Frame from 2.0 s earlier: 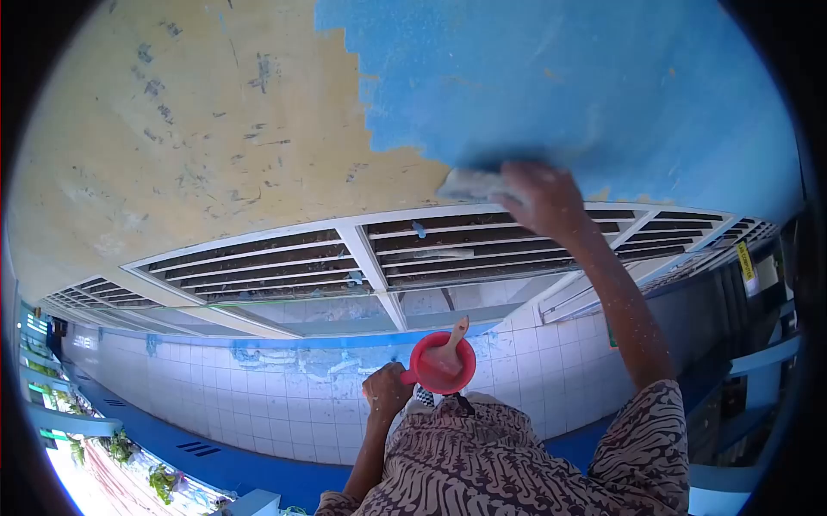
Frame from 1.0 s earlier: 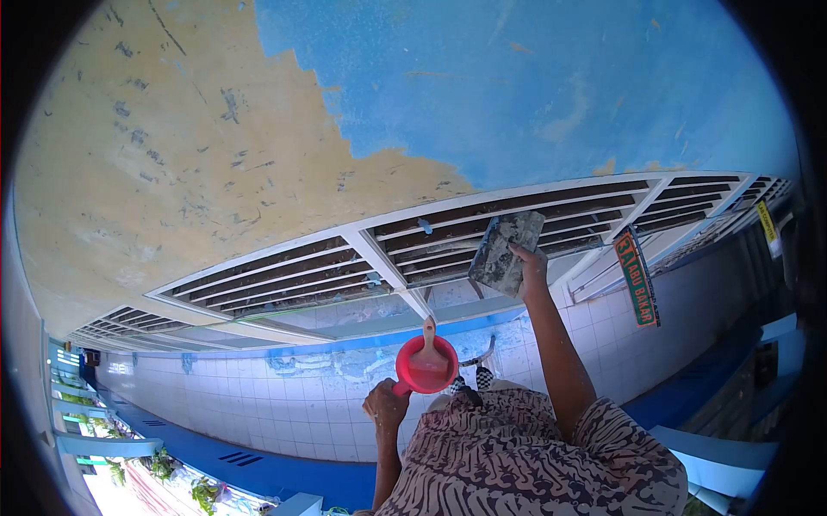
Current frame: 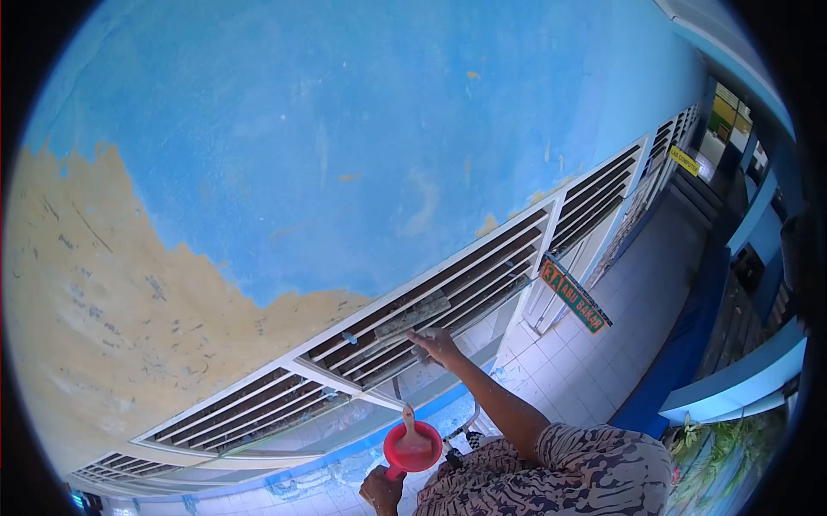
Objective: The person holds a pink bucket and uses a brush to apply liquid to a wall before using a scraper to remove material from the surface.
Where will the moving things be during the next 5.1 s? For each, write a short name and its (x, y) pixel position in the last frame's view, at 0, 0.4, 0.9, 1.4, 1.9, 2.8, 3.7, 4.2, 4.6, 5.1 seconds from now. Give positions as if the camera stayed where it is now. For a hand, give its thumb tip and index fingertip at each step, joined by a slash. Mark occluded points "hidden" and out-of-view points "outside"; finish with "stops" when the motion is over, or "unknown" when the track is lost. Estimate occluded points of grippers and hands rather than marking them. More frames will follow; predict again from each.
pink plastic bucket with handle: (412, 446) (417, 436) (434, 418) (422, 401) (406, 402) (373, 366) (328, 403) (400, 392) (365, 392) (330, 400)
wide paintbrush: (411, 432) (416, 423) (434, 405) (427, 399) (427, 400) (427, 309) (548, 18) (471, 20) (355, 162) (590, 106)
left hand: (407, 472)/(389, 474) (411, 463)/(393, 464) (426, 441)/(407, 438) (431, 435)/(414, 441) (417, 432)/(403, 441) (348, 403)/(328, 395) (301, 438)/(277, 418) (359, 425)/(344, 405) (325, 419)/(312, 409) (280, 427)/(276, 416)
right hand: (408, 334)/(412, 342) (468, 413)/(465, 402) (427, 417)/(430, 390) (424, 410)/(416, 394) (426, 404)/(427, 388) (453, 301)/(443, 288) (533, 17)/(542, 0) (496, 17)/(503, 10) (367, 196)/(346, 176) (578, 104)/(594, 98)

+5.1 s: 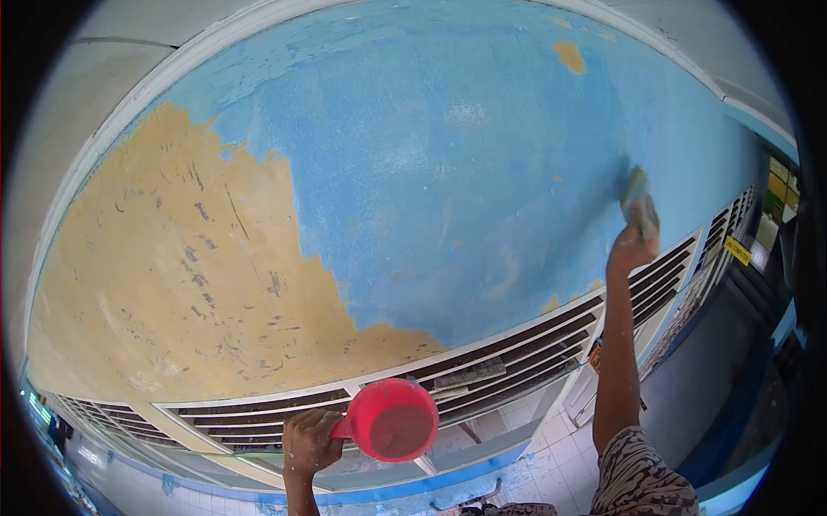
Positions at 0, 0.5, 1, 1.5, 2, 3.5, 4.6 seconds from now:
pink plastic bucket with handle: (393, 419) (344, 390) (334, 371) (374, 343) (378, 346) (390, 348) (339, 235)
wide paintbrush: (641, 206) (611, 208) (496, 347) (531, 325) (605, 297) (401, 286) (545, 39)
left hand: (338, 432)/(339, 421) (295, 382)/(278, 383) (297, 339)/(276, 336) (323, 316)/(310, 326) (326, 311)/(319, 320) (337, 317)/(325, 312) (269, 204)/(255, 203)
right hand: (632, 205)/(644, 200) (625, 214)/(625, 204) (491, 355)/(490, 342) (527, 334)/(530, 327) (600, 305)/(606, 296) (390, 294)/(393, 260) (560, 31)/(571, 31)

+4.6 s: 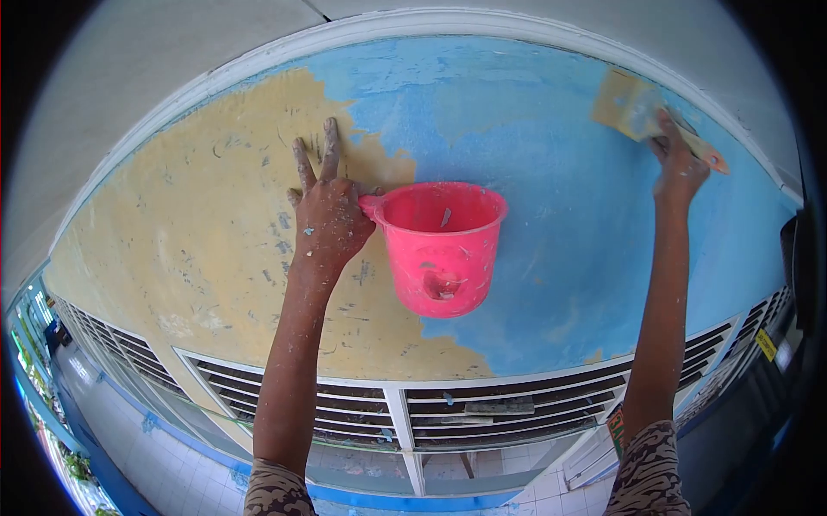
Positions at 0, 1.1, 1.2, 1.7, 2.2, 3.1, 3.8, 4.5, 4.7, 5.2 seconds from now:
pink plastic bucket with handle: (442, 245) (406, 291) (404, 294) (391, 295) (389, 297) (518, 243) (543, 238) (631, 251) stops
wide paintbrush: (649, 116) (393, 136) (386, 95) (406, 138) (737, 180) (720, 243) (675, 362) (689, 339) (692, 349) (678, 333)
left hand: (385, 197)/(368, 192) (355, 243)/(346, 237) (354, 248)/(347, 242) (341, 244)/(331, 242) (347, 243)/(339, 244) (461, 176)/(448, 169) (491, 179)/(473, 171) (589, 178)/(577, 174) (589, 180)/(572, 168) (585, 181)/(568, 171)
right hand: (663, 113)/(669, 113) (412, 154)/(377, 131) (396, 129)/(363, 110) (405, 153)/(407, 144) (739, 177)/(748, 179) (714, 241)/(721, 243) (682, 361)/(682, 359) (698, 335)/(700, 331) (700, 348)/(708, 358) (685, 334)/(688, 326)

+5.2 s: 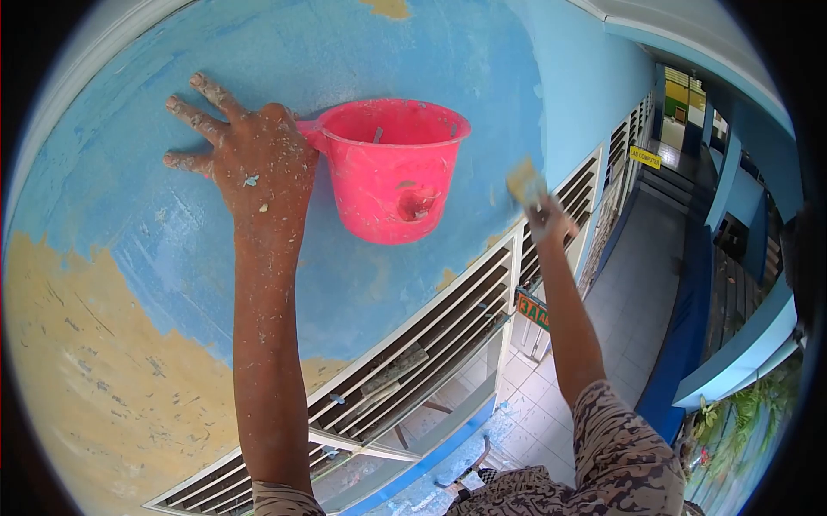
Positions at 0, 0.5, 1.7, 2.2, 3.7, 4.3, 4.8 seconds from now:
pink plastic bucket with handle: (392, 168) (392, 168) (307, 402) (292, 430) (293, 419) stops
wide paintbrush: (535, 199) (455, 268) (306, 332) (307, 225) (82, 168) hidden outside
left hand: (286, 121)/(261, 124) (288, 123)/(263, 120) (239, 373)/(236, 373) (234, 406)/(230, 404) stops
right hand: (544, 197)/(544, 187) (446, 253)/(449, 240) (330, 330)/(327, 327) (304, 267)/(298, 257) (77, 165)/(85, 143) unknown

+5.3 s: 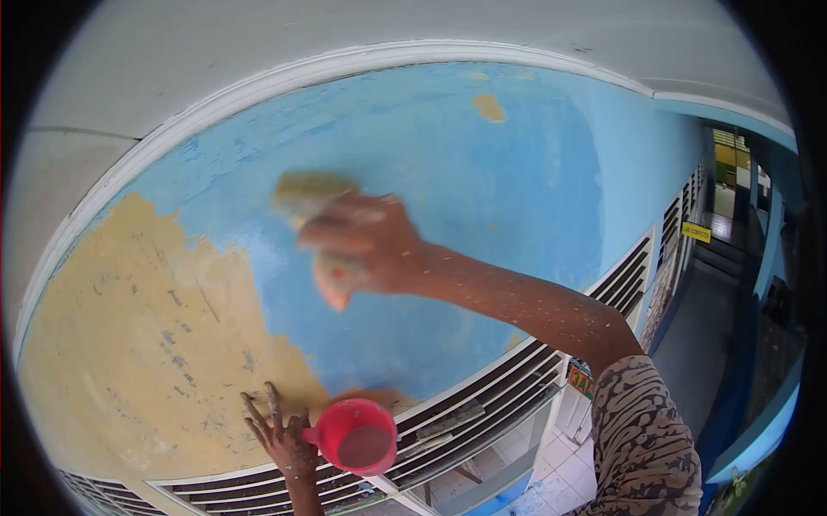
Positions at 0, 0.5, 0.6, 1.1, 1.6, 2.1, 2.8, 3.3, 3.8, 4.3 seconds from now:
pink plastic bucket with handle: (357, 436) (354, 438) (355, 438) (355, 439) (352, 444) (352, 445) (346, 451) (348, 447) (345, 449) (395, 447)
wide paintbrush: (320, 222) (564, 83) (597, 97) (389, 231) (597, 200) (594, 195) (557, 219) (465, 277) (492, 300) (519, 325)
left hand: (307, 417)/(302, 423) (301, 418)/(297, 428) (302, 418)/(297, 428) (302, 415)/(298, 427) (304, 411)/(298, 424) (304, 409)/(299, 424) (294, 414)/(290, 432) (297, 415)/(296, 427) (293, 416)/(293, 429) (343, 433)/(342, 450)
right hand: (328, 249)/(308, 240) (571, 81)/(577, 74) (598, 90)/(602, 87) (379, 262)/(389, 258) (607, 202)/(609, 200) (594, 189)/(603, 187) (572, 222)/(574, 216) (447, 290)/(452, 281) (504, 304)/(509, 293) (509, 338)/(510, 331)

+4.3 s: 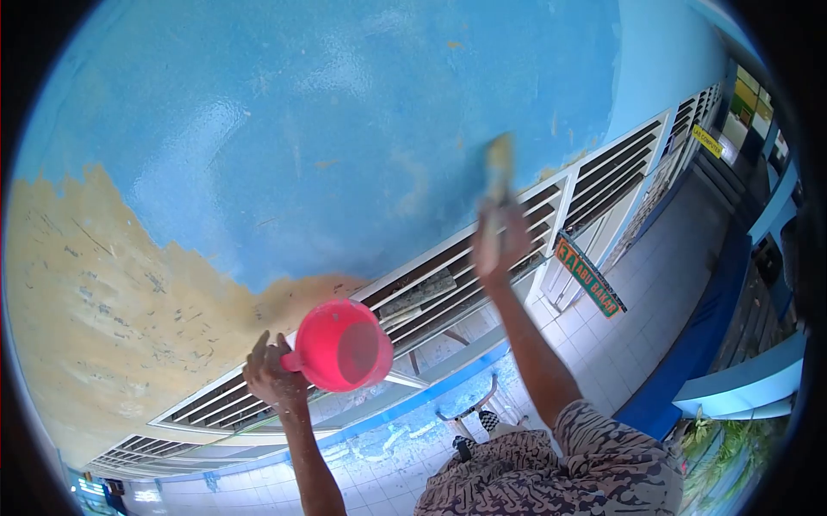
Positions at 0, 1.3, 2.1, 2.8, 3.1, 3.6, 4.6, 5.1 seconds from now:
pink plastic bucket with handle: (342, 346) (456, 307) (448, 295) (384, 310) (367, 320) (366, 321) (379, 398) (389, 395)
wide paintbrush: (498, 188) (513, 128) (404, 194) (432, 247) (619, 141) (461, 259) outside (232, 191)
left hand: (281, 337)/(283, 357) (424, 334)/(403, 327) (399, 305)/(388, 290) (333, 321)/(324, 314) (316, 327)/(308, 322) (313, 327)/(306, 323) (330, 411)/(323, 406) (337, 408)/(329, 403)
right hand: (484, 206)/(484, 196) (526, 146)/(529, 128) (414, 216)/(411, 209) (437, 274)/(436, 267) (619, 149)/(616, 147) (470, 271)/(471, 259) outside (238, 210)/(235, 192)

